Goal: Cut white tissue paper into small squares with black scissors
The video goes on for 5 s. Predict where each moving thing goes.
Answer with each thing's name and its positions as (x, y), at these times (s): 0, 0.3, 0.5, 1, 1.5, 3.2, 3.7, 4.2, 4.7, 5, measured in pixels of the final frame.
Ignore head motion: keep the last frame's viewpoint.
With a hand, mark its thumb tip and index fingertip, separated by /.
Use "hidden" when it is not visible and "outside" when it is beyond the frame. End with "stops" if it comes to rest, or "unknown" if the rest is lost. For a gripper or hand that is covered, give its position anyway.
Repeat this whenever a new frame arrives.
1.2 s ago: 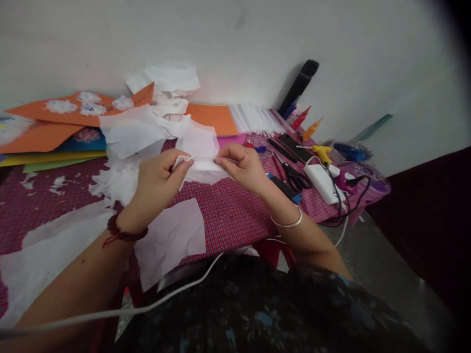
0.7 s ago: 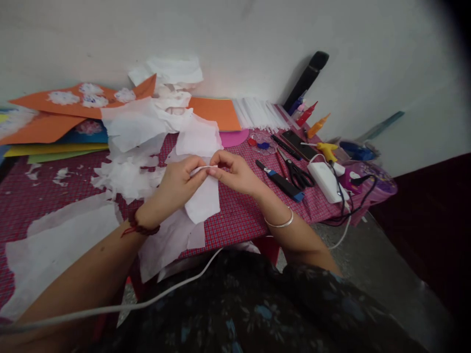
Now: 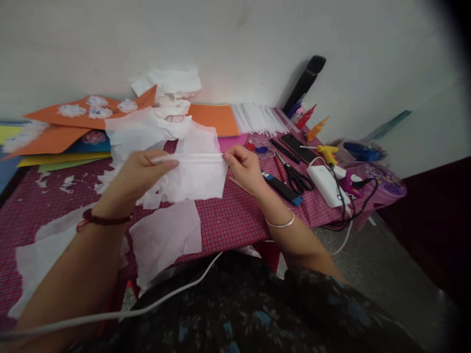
white tissue paper piece: (191, 176) (195, 183) (199, 196) (185, 179) (206, 182) (198, 164) (198, 185) (200, 185) (203, 167) (204, 167)
left hand: (179, 161)/(175, 165) (184, 156)/(180, 166) (198, 171)/(198, 180) (159, 148)/(165, 154) (198, 171)/(198, 174) (182, 150)/(180, 146) (198, 189)/(195, 184) (192, 161)/(195, 162) unknown
right hand: (221, 153)/(227, 162) (226, 149)/(216, 161) (202, 178)/(212, 181) (212, 166)/(220, 173) (221, 154)/(224, 160) (215, 151)/(215, 156) (203, 148)/(214, 151) (199, 164)/(204, 166) (223, 148)/(227, 153) (192, 181)/(202, 182)

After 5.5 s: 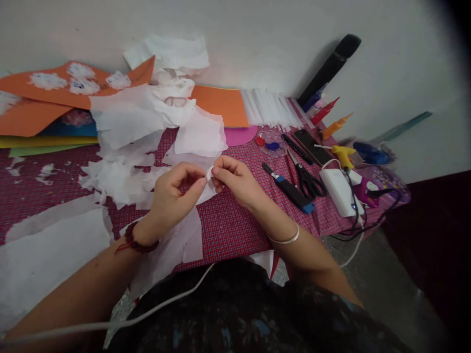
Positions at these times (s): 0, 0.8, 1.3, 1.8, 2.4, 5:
white tissue paper piece: (208, 184) (205, 182) (219, 178) (233, 205) (228, 195) hidden
left hand: (204, 181)/(204, 180) (196, 172)/(194, 181) (212, 170)/(213, 177) (234, 174)/(222, 179) (221, 195)/(217, 200) unknown
right hand: (207, 169)/(216, 177) (211, 176)/(215, 177) (222, 170)/(224, 174) (234, 180)/(247, 184) (246, 192)/(258, 196) (287, 199)/(283, 188)

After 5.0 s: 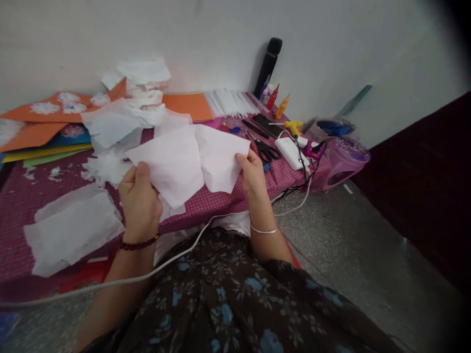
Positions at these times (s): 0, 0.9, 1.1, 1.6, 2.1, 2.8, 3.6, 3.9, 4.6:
white tissue paper piece: hidden (137, 115) (186, 136) (167, 152) stops
white tissue paper square: (221, 157) (243, 164) (242, 167) (226, 167) (211, 180) (203, 178) (210, 180) (214, 168) (206, 196)
right hand: (235, 155)/(234, 150) (260, 156)/(257, 155) (257, 160)/(259, 161) (246, 171)/(239, 167) (219, 178)/(201, 169) (213, 196)/(205, 179) (231, 163)/(232, 171) (235, 160)/(235, 167) (214, 181)/(216, 172)

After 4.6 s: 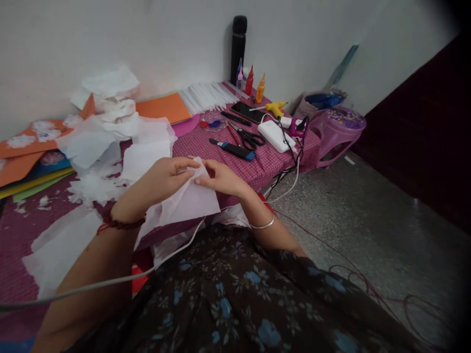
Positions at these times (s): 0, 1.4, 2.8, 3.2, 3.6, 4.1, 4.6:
white tissue paper piece: (146, 160) (146, 160) (139, 145) (171, 203) (196, 203) (189, 193) (191, 199)
white tissue paper square: (194, 197) (233, 168) (219, 156) stops
white tissue paper square: hidden (147, 196) (218, 151) stops
left hand: (198, 171)/(204, 169) (130, 186)/(126, 176) (132, 143)/(133, 145) (188, 175)/(187, 180) (206, 184)/(206, 185) (201, 195)/(205, 192) (193, 189)/(191, 192)
right hand: (194, 182)/(196, 172) (241, 155)/(241, 157) (238, 159)/(238, 148) (195, 186)/(194, 181) (205, 185)/(203, 184) (202, 188)/(203, 191) (202, 186)/(200, 188)

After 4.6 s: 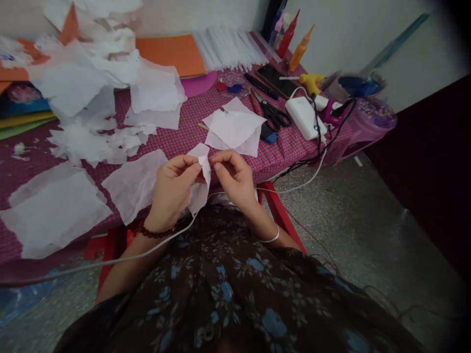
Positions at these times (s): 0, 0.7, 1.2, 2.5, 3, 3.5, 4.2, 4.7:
left hand: (204, 166)/(201, 168) (202, 173)/(200, 173) (198, 179)/(200, 179) (204, 182)/(203, 185) (204, 181)/(204, 188) (200, 185)/(205, 188) (194, 175)/(194, 184) (191, 175)/(195, 184)
right hand: (215, 164)/(213, 165) (205, 172)/(205, 173) (199, 173)/(202, 176) (204, 176)/(209, 180) (202, 182)/(207, 183) (200, 178)/(209, 182) (210, 173)/(215, 178) (193, 182)/(212, 182)

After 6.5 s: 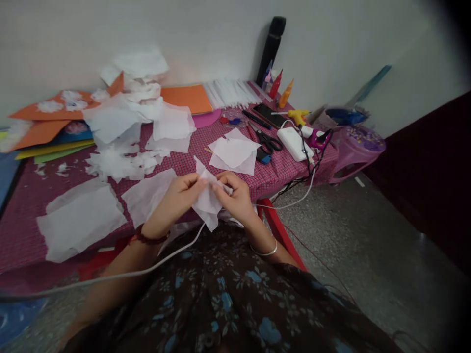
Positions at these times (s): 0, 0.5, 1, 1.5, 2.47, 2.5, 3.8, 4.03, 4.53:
white tissue paper piece: (208, 196) (214, 179) (217, 192) (218, 197) (219, 201) (219, 201) (219, 193) (215, 192) (207, 178)
left hand: (210, 184)/(205, 188) (222, 192)/(212, 202) (215, 208)/(207, 218) (211, 192)/(217, 172) (212, 188)/(215, 188) (213, 189)/(216, 189) (207, 182)/(199, 196) (202, 179)/(198, 192) unknown
right hand: (212, 186)/(218, 193) (221, 190)/(223, 183) (223, 189)/(220, 182) (217, 185)/(214, 189) (219, 182)/(217, 183) (220, 182)/(218, 185) (225, 174)/(228, 178) (224, 174)/(228, 177) (233, 166)/(236, 169)

